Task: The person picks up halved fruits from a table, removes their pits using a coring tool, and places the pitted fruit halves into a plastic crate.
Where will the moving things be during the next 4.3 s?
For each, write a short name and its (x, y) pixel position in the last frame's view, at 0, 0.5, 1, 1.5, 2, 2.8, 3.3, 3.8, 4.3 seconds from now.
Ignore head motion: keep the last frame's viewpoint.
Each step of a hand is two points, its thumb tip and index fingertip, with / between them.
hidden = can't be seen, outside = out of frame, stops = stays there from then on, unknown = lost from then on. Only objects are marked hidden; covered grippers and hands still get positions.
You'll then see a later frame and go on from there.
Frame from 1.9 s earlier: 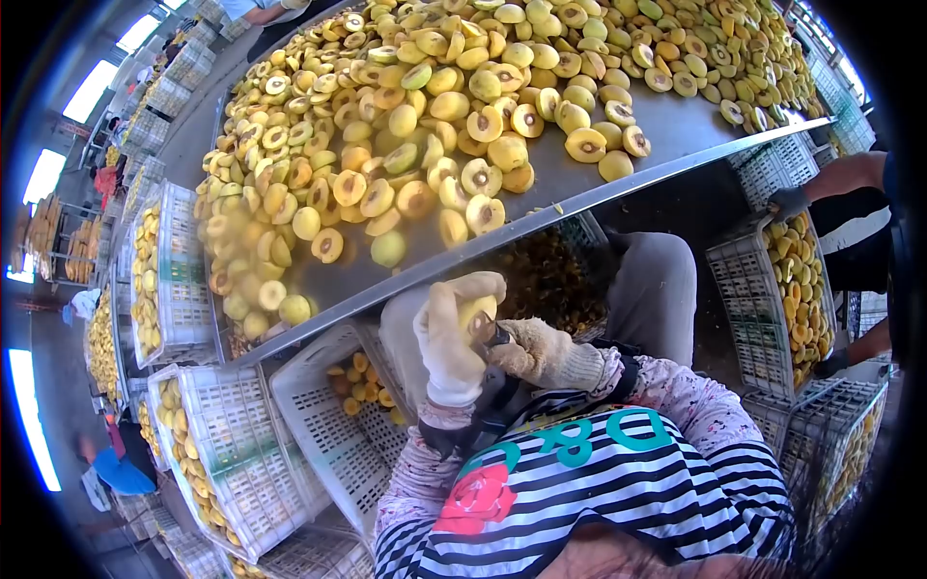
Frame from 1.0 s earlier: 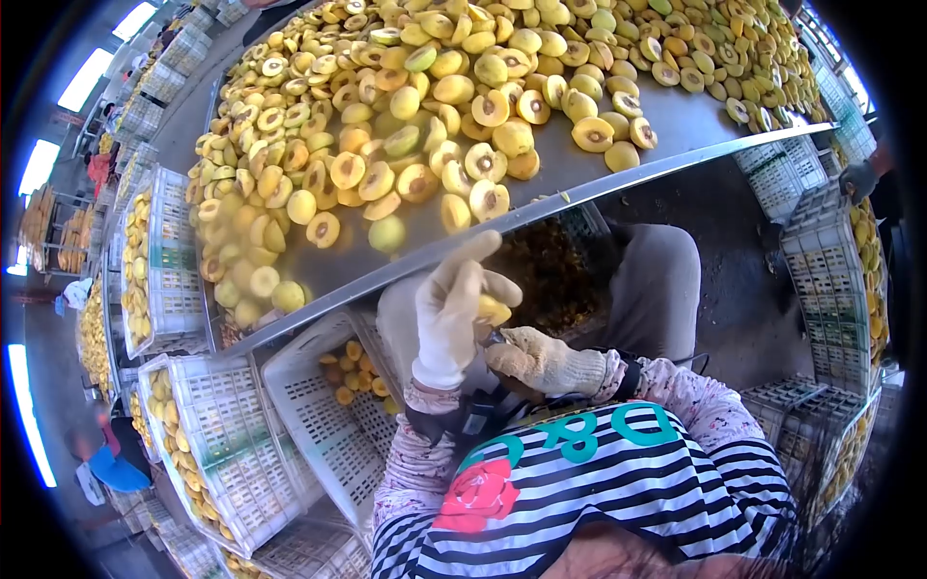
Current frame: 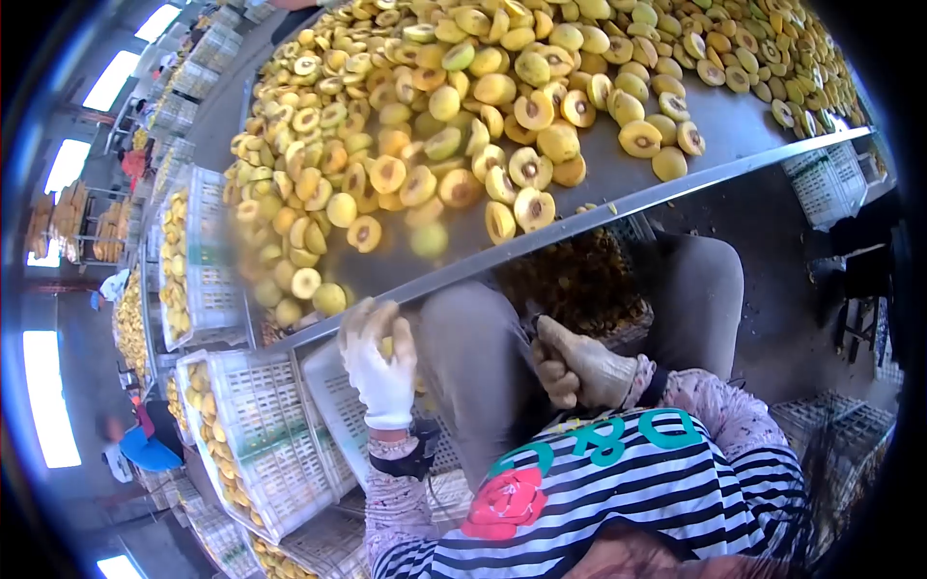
metal coring tool: (533, 324) (560, 318) (528, 343) (535, 347) (544, 338) (547, 325) (554, 335) (534, 343) (535, 334)
greenish-yellow peach half: (429, 240) (416, 245) (510, 314) (528, 322) (539, 308) (428, 364) hidden hidden hidden
yellow peach half: (365, 233) (365, 233) (365, 233) (365, 233) (365, 233) (365, 233) (381, 230) (507, 325) (521, 308)
left hand: (394, 320)/(386, 307) (431, 253)/(414, 222) (488, 305)/(509, 282) (513, 288)/(530, 275) (523, 269)/(548, 252) (408, 340)/(417, 321) (383, 228)/(367, 221) (467, 303)/(496, 292) (498, 272)/(515, 249)
right hand: (541, 320)/(544, 360) (558, 343)/(565, 373) (517, 355)/(525, 380) (528, 365)/(548, 390) (567, 325)/(572, 377) (553, 342)/(557, 378) (559, 360)/(548, 353) (525, 362)/(525, 367) (520, 348)/(522, 353)

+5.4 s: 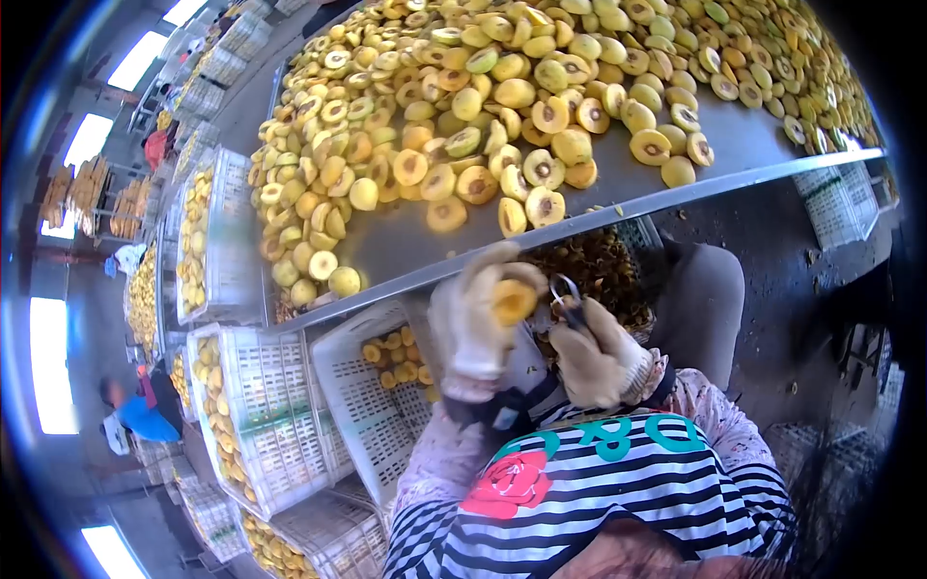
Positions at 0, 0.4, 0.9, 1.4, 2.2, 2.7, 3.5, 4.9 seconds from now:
metal coring tool: (569, 305) (558, 294) (527, 319) (529, 315) (533, 335) (520, 343) (543, 308) (526, 319)
yellow peach half: (446, 214) (446, 214) (498, 288) (511, 291) (524, 310) (516, 322) (434, 340) hidden
yellow peach half: (511, 217) (511, 217) (511, 217) (511, 217) (511, 217) (511, 217) (511, 217) (506, 296)
left hand: (501, 271)/(517, 255) (426, 222)/(411, 219) (485, 282)/(477, 256) (480, 277)/(512, 264) (495, 278)/(537, 290) (501, 284)/(538, 316) (438, 331)/(437, 325) (462, 266)/(509, 266)
right hand: (594, 302)/(592, 357) (566, 302)/(560, 344) (522, 335)/(527, 359) (516, 328)/(518, 334) (518, 342)/(534, 366) (518, 349)/(528, 380) (552, 307)/(555, 344) (509, 333)/(514, 336)

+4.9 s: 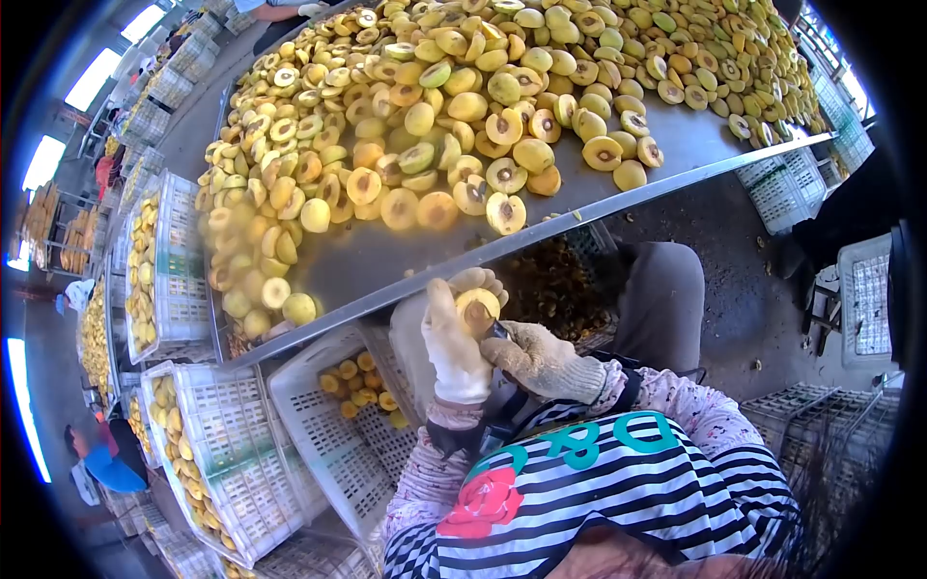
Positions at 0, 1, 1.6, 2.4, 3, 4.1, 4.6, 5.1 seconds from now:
metal coring tool: (497, 330) (515, 335) (515, 295) (507, 321) (506, 312) (528, 338) (522, 295) (512, 318)
yellow peach half: (477, 308) (514, 306) (363, 344) hidden hidden hidden hidden hidden
orange-yellow peach half: (437, 211) (437, 211) (437, 211) (474, 307) (491, 288) (470, 305) hidden hidden
yellow peach half: (400, 208) (400, 208) (400, 208) (400, 208) (400, 208) (400, 208) (400, 208) (473, 289)
left hand: (431, 280)/(478, 277) (497, 267)/(521, 255) (383, 327)/(382, 318) (462, 291)/(462, 279) (469, 260)/(491, 256) (447, 274)/(467, 261) (386, 222)/(371, 213) (461, 277)/(472, 263)
right hand: (483, 346)/(486, 349) (525, 327)/(535, 373) (527, 299)/(527, 340) (499, 335)/(515, 366) (494, 329)/(494, 339) (543, 317)/(559, 371) (533, 301)/(538, 346) (505, 336)/(518, 361)

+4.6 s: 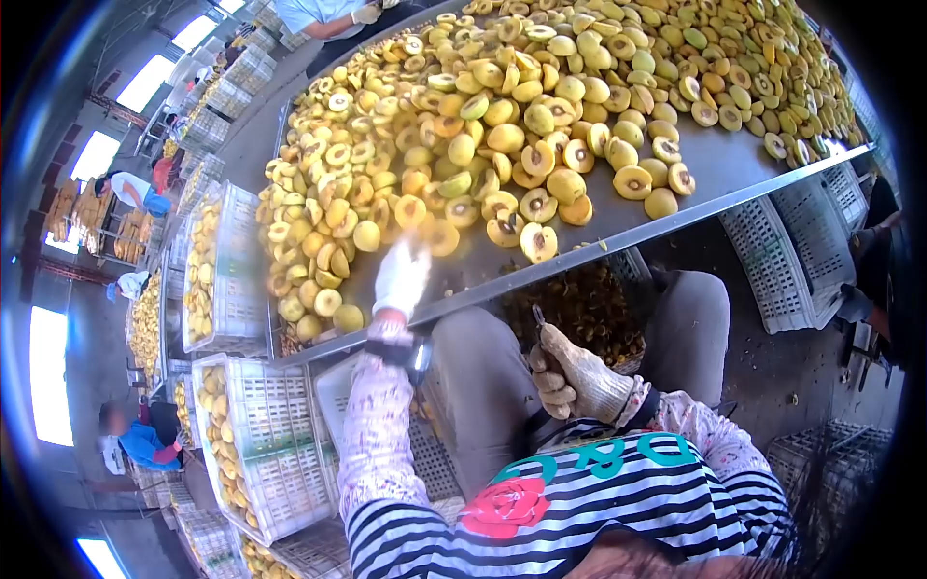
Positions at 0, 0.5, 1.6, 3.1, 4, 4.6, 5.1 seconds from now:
metal coring tool: (540, 320) (527, 341) (527, 348) (529, 367) (509, 362) (516, 384) (520, 400)
yellow peach half: (439, 237) (495, 313) (516, 329) (516, 346) (500, 336) (521, 362) (522, 380)
left hand: (427, 247)/(415, 237) (484, 302)/(496, 289) (497, 304)/(521, 297) (502, 323)/(529, 330) (496, 317)/(515, 283) (524, 339)/(552, 318) (514, 360)/(533, 333)
right hand: (550, 326)/(552, 368) (518, 357)/(530, 380) (515, 365)/(518, 383) (513, 375)/(528, 400) (525, 351)/(531, 398) (526, 380)/(537, 423) (529, 397)/(547, 435)

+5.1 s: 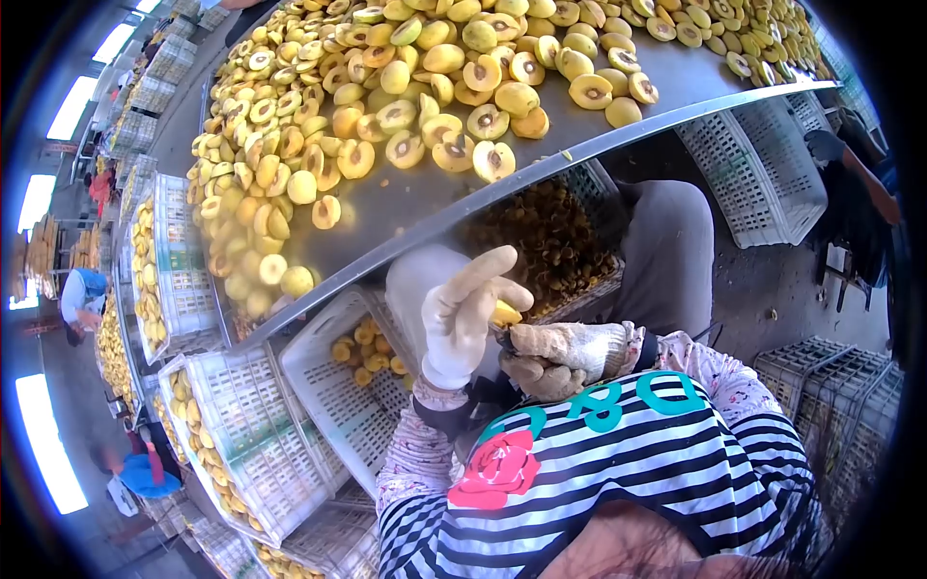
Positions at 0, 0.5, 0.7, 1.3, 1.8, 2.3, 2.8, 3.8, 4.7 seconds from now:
metal coring tool: (504, 337) (511, 330) (523, 318) (545, 304) (536, 332) (532, 246) (503, 258) (507, 290) (524, 301)
yellow peach half: (504, 313) (510, 302) (518, 287) (553, 266) (509, 317) (363, 353) hidden hidden hidden
yellow peach half: (326, 211) (326, 211) (326, 211) (326, 211) (326, 211) (326, 211) (357, 211) (483, 266) (494, 248)
left hand: (488, 291)/(507, 256) (482, 287)/(503, 252) (490, 264)/(506, 229) (538, 258)/(547, 223) (507, 276)/(535, 262) (355, 307)/(363, 313) (363, 208)/(354, 191) (446, 227)/(475, 216) (491, 201)/(524, 198)
right hand: (514, 333)/(542, 374) (531, 326)/(546, 356) (544, 300)/(558, 349) (557, 287)/(579, 338) (559, 309)/(580, 357) (543, 244)/(543, 293) (509, 286)/(510, 309) (493, 308)/(492, 309) (524, 318)/(537, 333)

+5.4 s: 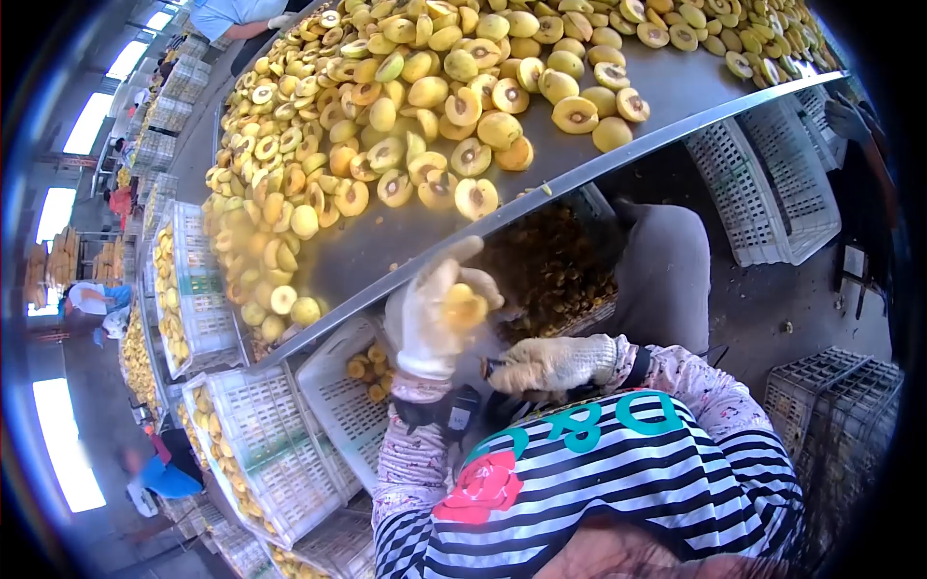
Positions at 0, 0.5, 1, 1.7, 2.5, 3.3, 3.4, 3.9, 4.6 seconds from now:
metal coring tool: (491, 366) (511, 281) (522, 258) (463, 283) (470, 310) (477, 310) (477, 314) (475, 321) (479, 308)
yellow peach half: (439, 193) (439, 193) (448, 248) (448, 319) (442, 301) (452, 286) (446, 287) hidden hidden
left hand: (445, 261)/(476, 250) (412, 223)/(405, 203) (457, 249)/(446, 218) (433, 308)/(450, 297) (407, 284)/(439, 271) (424, 264)/(440, 243) (423, 279)/(432, 251) (426, 290)/(440, 267) (435, 269)/(445, 242)
right hand: (489, 379)/(518, 395) (520, 293)/(520, 329) (501, 298)/(504, 287) (457, 323)/(459, 295) (461, 329)/(474, 322) (462, 335)/(466, 334) (461, 336)/(471, 340) (455, 342)/(458, 331) (461, 332)/(469, 335)

